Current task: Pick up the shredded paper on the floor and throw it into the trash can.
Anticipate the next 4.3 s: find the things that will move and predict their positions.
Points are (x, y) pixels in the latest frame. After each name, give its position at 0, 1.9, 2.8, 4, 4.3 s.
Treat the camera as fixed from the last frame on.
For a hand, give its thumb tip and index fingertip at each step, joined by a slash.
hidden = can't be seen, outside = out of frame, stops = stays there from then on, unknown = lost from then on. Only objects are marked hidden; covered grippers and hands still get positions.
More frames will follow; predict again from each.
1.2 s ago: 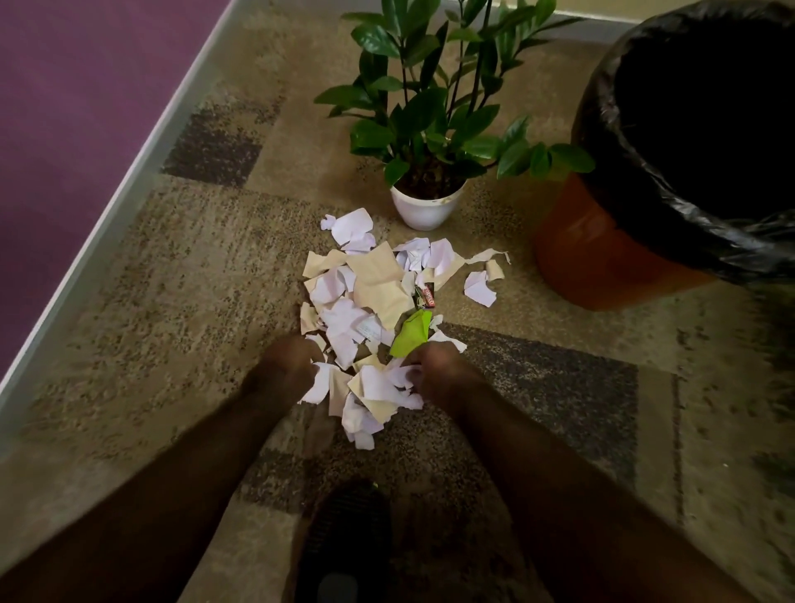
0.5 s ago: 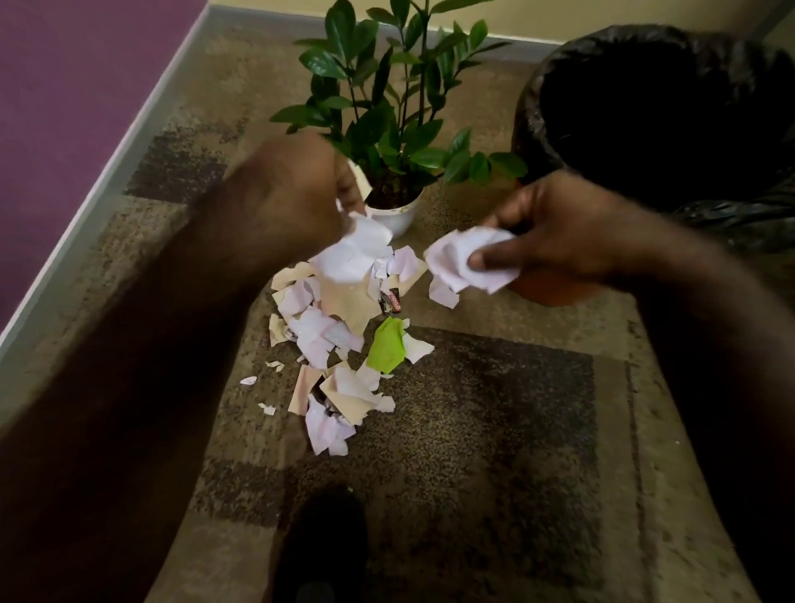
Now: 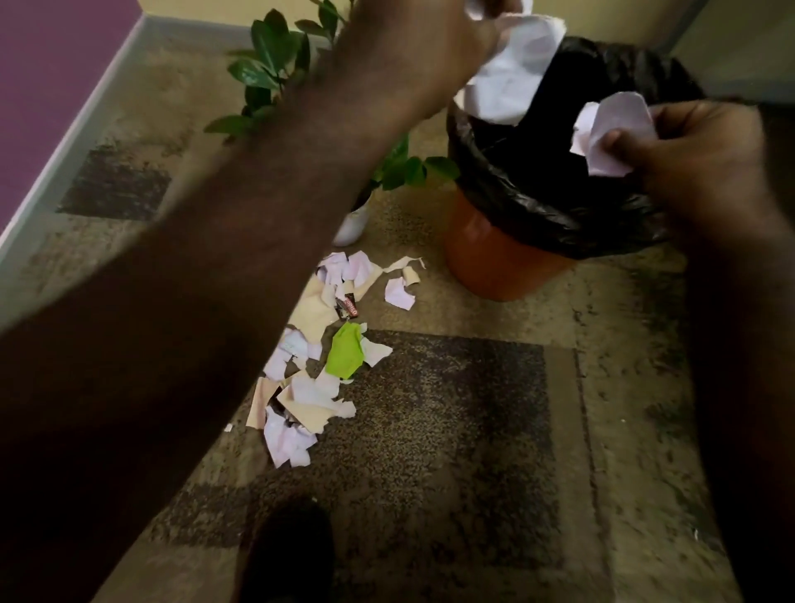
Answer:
green paper with white scraps: (345, 351) (345, 351) (345, 351) (332, 351) (344, 330)
beige and white paper strips: (262, 402) (262, 402) (274, 400) (279, 406) (266, 389)
left hand: (498, 20)/(480, 29) (363, 182)/(388, 149) (323, 503)/(310, 409) (286, 429)/(285, 413) (271, 398)/(268, 387)
right hand: (605, 130)/(610, 120) (530, 88)/(527, 76) (395, 315)/(396, 267) (352, 384)/(343, 374) (364, 356)/(354, 346)

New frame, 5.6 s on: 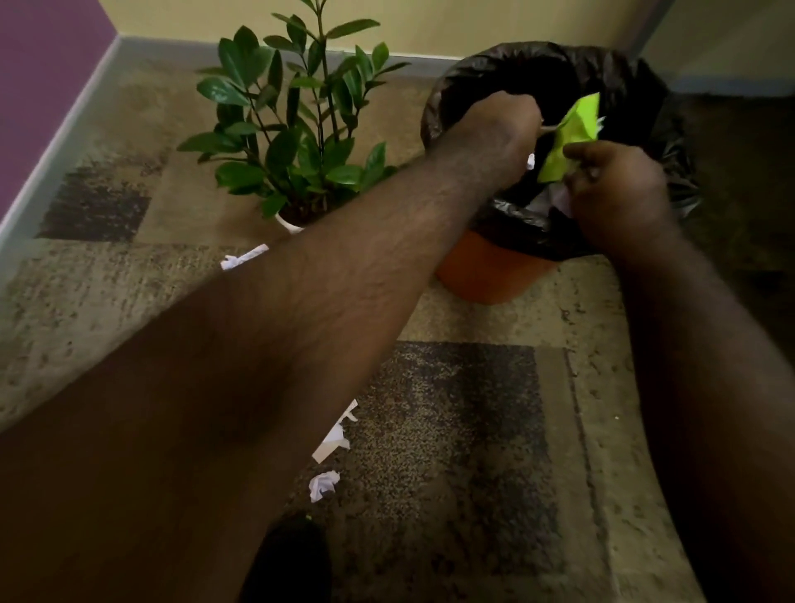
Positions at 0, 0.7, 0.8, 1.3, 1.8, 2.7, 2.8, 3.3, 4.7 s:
green paper with white scraps: (571, 137) hidden hidden hidden hidden hidden hidden hidden (518, 199)
small crumpled white paper: (323, 485) (323, 485) (323, 485) (323, 485) (295, 445) (218, 449) (218, 447) (221, 438) hidden
flat white paper scrap: (333, 438) (333, 438) (333, 438) (321, 424) (314, 442) (304, 439) (303, 441) (308, 440) (587, 140)
flat beige paper scraps: hidden (306, 396) (306, 396) (306, 396) (294, 400) (282, 419) (279, 429) (271, 456) (294, 459)
left hand: (517, 151)/(524, 151) (343, 259)/(361, 241) (323, 356)/(332, 328) (338, 514)/(326, 432) (293, 453)/(301, 431) (211, 457)/(215, 453) (209, 453)/(215, 448) (212, 439)/(221, 427) unknown
right hand: (571, 167)/(565, 150) (428, 196)/(409, 174) (363, 283)/(346, 249) (352, 477)/(310, 397) (326, 457)/(297, 402) (322, 449)/(298, 411) (320, 451)/(296, 412) (318, 446)/(317, 435) (568, 165)/(597, 131)

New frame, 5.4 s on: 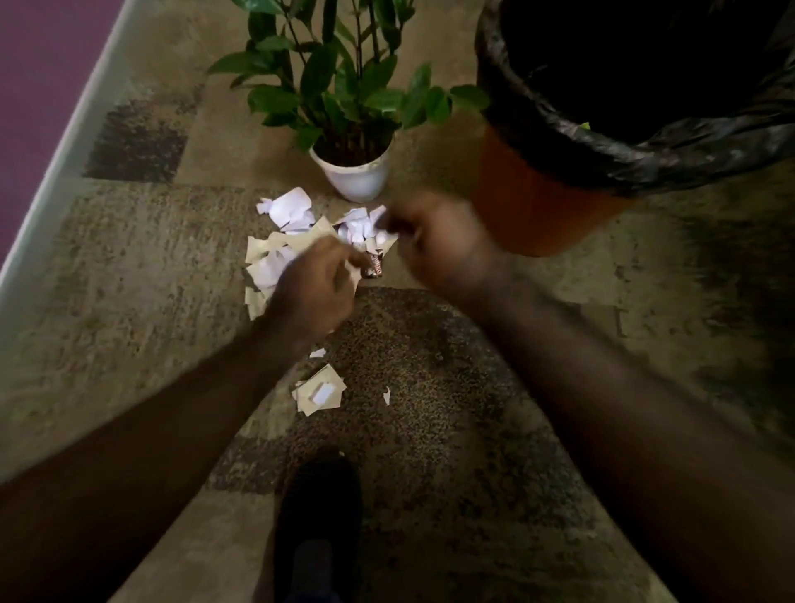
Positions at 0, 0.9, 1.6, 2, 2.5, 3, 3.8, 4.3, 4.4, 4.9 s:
flat beige paper scraps: (319, 390) (323, 386) (259, 387) (245, 324) outside (605, 74) hidden hidden hidden hidden
tiny green paper bits: hidden hidden (344, 453) (358, 353) (638, 45) (630, 108) hidden hidden hidden hidden
crumpled white paper bunch: (271, 266) (271, 266) (271, 266) (271, 266) (271, 266) (271, 266) (271, 266) (284, 251) (289, 268) (282, 320)
large beige and lilac paper bunch: (316, 236) (316, 236) (316, 236) (316, 236) (316, 236) (316, 236) (316, 236) (318, 250) (315, 268) (332, 289)
left hand: (341, 275)/(365, 262) (327, 395)/(332, 371) (268, 384)/(270, 376) (263, 310)/(259, 298) outside (643, 22)/(632, 12) (254, 247)/(261, 227) (307, 272)/(297, 233) (308, 291)/(301, 248) (265, 321)/(270, 294)
right hand: (402, 234)/(378, 225) (378, 403)/(374, 404) (349, 448)/(351, 442) (360, 356)/(362, 356) (637, 47)/(639, 45) (639, 98)/(643, 87) (382, 259)/(384, 223) (338, 285)/(347, 221) (335, 306)/(329, 251) (361, 313)/(351, 293)

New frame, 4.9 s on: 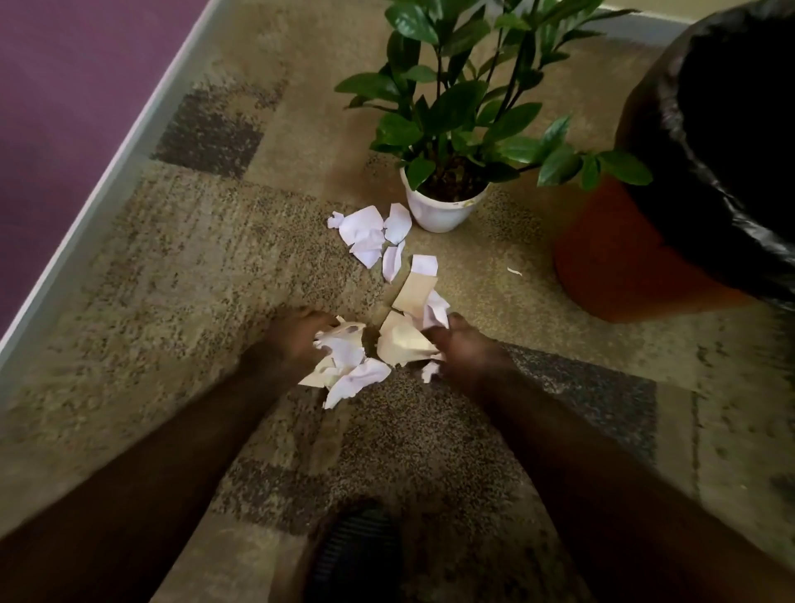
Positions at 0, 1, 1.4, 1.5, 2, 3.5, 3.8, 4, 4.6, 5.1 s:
crumpled white paper bunch: (339, 347) (309, 287) (507, 124) outside outside hidden hidden hidden hidden hidden
large beige and lilac paper bunch: (411, 333) (463, 328) (737, 209) outside outside hidden hidden hidden hidden hidden
mixed beige and lilac scraps: hidden (343, 390) (343, 390) (343, 390) hidden (355, 360) (348, 356) (347, 360) (348, 365) (364, 381)
small lilac paper scraps: hidden (424, 362) (424, 362) (424, 362) (424, 362) (424, 362) (424, 362) (424, 362) (410, 367) (401, 360)
left hand: (324, 346)/(332, 318) (278, 292)/(293, 295) (483, 94)/(492, 75) outside outside (352, 372)/(328, 306) (359, 397)/(343, 324) (358, 399)/(346, 331) (355, 405)/(329, 326) (358, 386)/(350, 348)
right hand: (429, 356)/(419, 331) (489, 358)/(479, 336) (735, 276)/(717, 254) outside outside unknown

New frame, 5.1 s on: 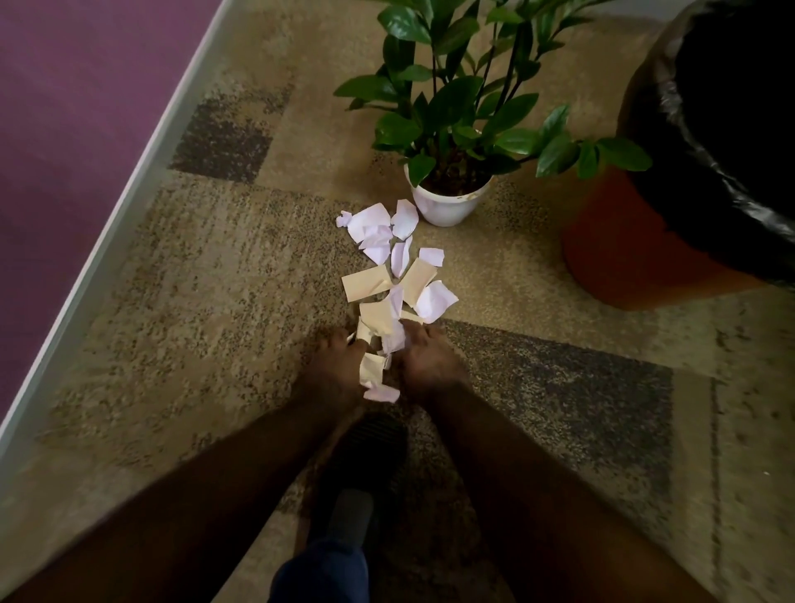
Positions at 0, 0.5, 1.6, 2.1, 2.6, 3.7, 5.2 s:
mixed beige and lilac scraps: (375, 374) (382, 373) outside outside outside hidden hidden
small lilac paper scraps: (412, 354) (404, 348) outside outside (793, 191) hidden hidden
beige paper strip: hidden hidden (348, 401) (348, 401) (348, 401) (348, 401) (322, 382)
left hand: (371, 380)/(362, 343) (375, 366)/(370, 354) outside (780, 128)/outside (771, 158)/(772, 149) (357, 407)/(340, 351) (324, 372)/(323, 373)
right hand: (394, 361)/(401, 327) (405, 367)/(404, 365) outside outside outside (434, 376)/(429, 301) (427, 334)/(424, 337)

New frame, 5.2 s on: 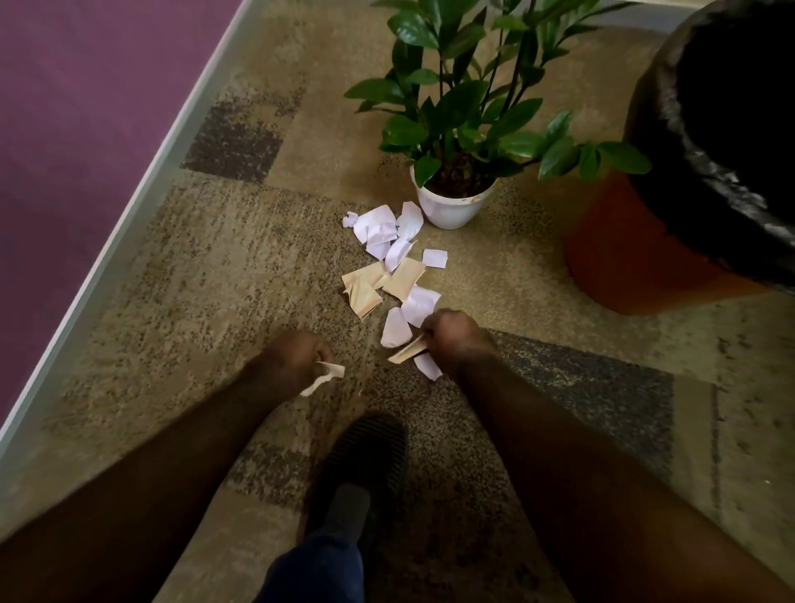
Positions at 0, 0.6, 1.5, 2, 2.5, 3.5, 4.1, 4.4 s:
beige paper strip: (324, 377) (417, 229) outside hidden hidden hidden hidden hidden
beige and lined white scraps: (415, 353) (553, 217) outside hidden hidden hidden hidden hidden
loose lilac and beige scraps: (376, 230) (376, 230) (376, 230) (376, 230) (376, 230) (381, 239) (380, 294) (386, 334)
left hand: (326, 368)/(325, 369) (425, 204)/(427, 195) outside (782, 54)/outside (355, 213)/(374, 213) (375, 259)/(385, 234) (374, 319)/(369, 292) (357, 352)/(367, 321)
right hand: (429, 333)/(425, 336) (572, 187)/(559, 175) outside outside (566, 181)/(580, 227) (390, 247)/(394, 212) (390, 307)/(396, 273) (412, 338)/(407, 319)

